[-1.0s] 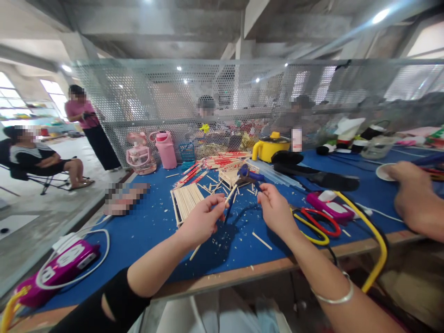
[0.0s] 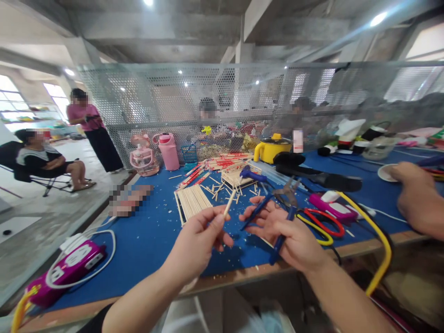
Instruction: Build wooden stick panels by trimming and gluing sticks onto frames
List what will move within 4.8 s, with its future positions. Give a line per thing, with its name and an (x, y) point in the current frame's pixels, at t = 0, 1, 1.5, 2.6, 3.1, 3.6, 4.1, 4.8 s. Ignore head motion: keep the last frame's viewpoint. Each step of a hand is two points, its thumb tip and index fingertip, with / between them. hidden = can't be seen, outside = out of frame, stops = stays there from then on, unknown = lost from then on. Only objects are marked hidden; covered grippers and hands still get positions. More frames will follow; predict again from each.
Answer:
wooden stick: (219, 231) (223, 219) (223, 219) (205, 238) (228, 249) (213, 246) (197, 213) (210, 185)
blue-handled cutting pliers: (280, 208) (245, 218) (245, 215) (249, 206) stops
left hand: (231, 212)/(233, 217) (232, 209)/(234, 226) (233, 207)/(233, 225) (228, 233)/(230, 240) (240, 247)/(237, 265) (222, 241)/(226, 227) (190, 186)/(192, 192) (178, 190)/(175, 201)
right hand: (265, 230)/(251, 204) (252, 233)/(239, 221) (257, 234)/(243, 225) (236, 233)/(246, 244) (248, 244)/(254, 262) (251, 222)/(257, 232) (212, 186)/(212, 195) (206, 186)/(209, 192)

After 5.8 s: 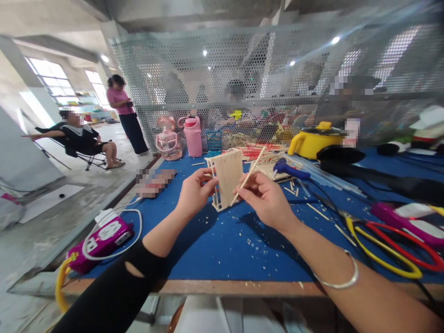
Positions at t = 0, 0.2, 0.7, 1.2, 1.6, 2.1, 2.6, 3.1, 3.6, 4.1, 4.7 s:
wooden stick: (248, 176) (239, 183) (232, 189) (226, 189) (225, 185) hidden hidden hidden hidden hidden hidden
wooden stick panel: (228, 179) (230, 178) (236, 178) (240, 177) (239, 177) (234, 181) (232, 181) (232, 183) (232, 183) (233, 184) (233, 189)
left hand: (219, 180)/(217, 173) (221, 184)/(220, 176) (223, 185)/(223, 178) (228, 187)/(226, 182) (228, 187)/(230, 189) (225, 184)/(226, 188) (221, 181)/(221, 179) (222, 180)/(220, 175) (223, 184)/(222, 185) (221, 182)/(220, 182) (220, 178)/(216, 176)
right hand: (238, 188)/(241, 183) (234, 192)/(232, 195) (227, 198)/(227, 202) (227, 195)/(227, 200) (229, 195)/(229, 195) (248, 179)/(250, 169) (235, 186)/(236, 177) (236, 186)/(236, 177) (236, 186)/(237, 177) (236, 188)/(238, 178) (235, 186)/(235, 182)

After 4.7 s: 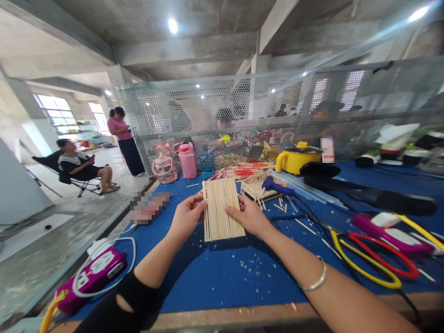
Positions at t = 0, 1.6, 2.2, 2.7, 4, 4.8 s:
wooden stick: hidden (261, 268) (243, 294) (245, 298) (242, 319) (239, 299)
wooden stick panel: (223, 210) (223, 226) stops
red and yellow scissors: (357, 250) (357, 250) (350, 247) hidden outside (298, 332)
left hand: (210, 201)/(208, 198) (266, 262)/(274, 282) (249, 282)/(255, 293) (254, 294)/(259, 290) (258, 316)/(270, 308) (246, 299)/(253, 287)
right hand: (225, 207)/(226, 203) (288, 234)/(281, 230) (353, 248)/(345, 241) unknown

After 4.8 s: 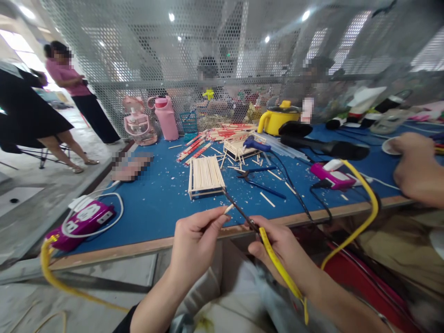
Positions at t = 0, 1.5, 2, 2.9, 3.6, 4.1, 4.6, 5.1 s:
wooden stick: (218, 218) (224, 228) (226, 223) (184, 204) (189, 144) (213, 142) (212, 144) (203, 157)
wooden stick panel: (206, 176) (206, 176) (206, 176) (206, 176) (206, 176) (207, 175) (209, 159) (207, 151)
red and yellow scissors: (258, 230) (262, 229) (262, 232) (295, 175) (295, 168) stops
left hand: (224, 218)/(229, 210) (233, 226)/(245, 224) (231, 221)/(238, 219) (190, 182)/(191, 181) (196, 140)/(192, 145) (191, 159)/(188, 166) (205, 160)/(203, 159) (200, 160)/(203, 153)
right hand: (245, 243)/(243, 226) (249, 280)/(250, 214) (245, 257)/(251, 234) (294, 175)/(298, 170) (245, 148)/(242, 148) (209, 147)/(212, 151) (208, 147)/(209, 143) (201, 164)/(202, 167)

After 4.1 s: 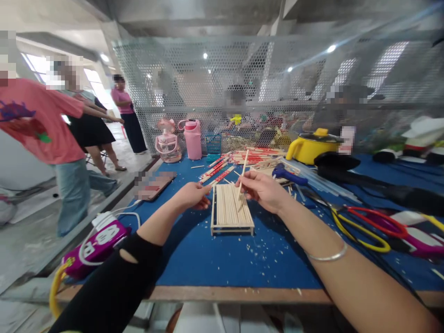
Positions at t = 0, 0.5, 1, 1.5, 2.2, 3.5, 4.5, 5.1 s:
wooden stick: (243, 173) (244, 177) (230, 188) (229, 188) (227, 186) hidden hidden (224, 183)
wooden stick panel: (232, 208) (238, 194) (235, 182) (235, 184) (239, 184) (235, 188) (229, 192) (230, 193)
left hand: (215, 186)/(211, 194) (232, 192)/(229, 190) (225, 191)/(228, 182) (226, 192)/(230, 183) (225, 191)/(228, 188) (224, 184)/(223, 181) (226, 182)/(226, 179) (227, 187)/(229, 182)
right hand: (238, 178)/(240, 183) (239, 181)/(239, 175) (227, 197)/(227, 200) (226, 195)/(226, 199) (225, 195)/(225, 199) (242, 183)/(247, 173) (234, 187)/(225, 170) (231, 181)/(226, 179)

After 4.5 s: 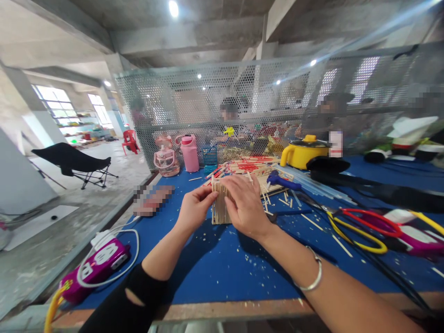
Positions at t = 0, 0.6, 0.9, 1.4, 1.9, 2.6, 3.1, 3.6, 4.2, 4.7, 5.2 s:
wooden stick: hidden (218, 193) (242, 190) (246, 248) (228, 234) (248, 251) (255, 279) (263, 284) (273, 304) (273, 310) (271, 306)
wooden stick panel: (223, 202) (225, 203) (231, 193) (222, 205) stops
red and yellow scissors: (348, 224) (348, 224) (348, 224) (348, 224) (341, 221) (352, 261) (300, 287) (303, 298) (307, 303) stops
left hand: (220, 192)/(221, 190) (221, 198)/(223, 192) (219, 197)/(220, 200) (216, 198)/(215, 198) (250, 213)/(252, 221) (262, 241)/(268, 246) (271, 269)/(266, 297) (280, 289)/(289, 306) (285, 304)/(293, 331) (296, 318)/(309, 323) (277, 310)/(301, 317)
right hand: (228, 197)/(218, 181) (223, 191)/(219, 190) (266, 168)/(265, 169) (263, 212)/(265, 217) (348, 223)/(334, 213) (346, 273)/(334, 246) outside/(286, 271) outside/(292, 294) outside/(294, 283) outside/(295, 284) outside/(301, 299)

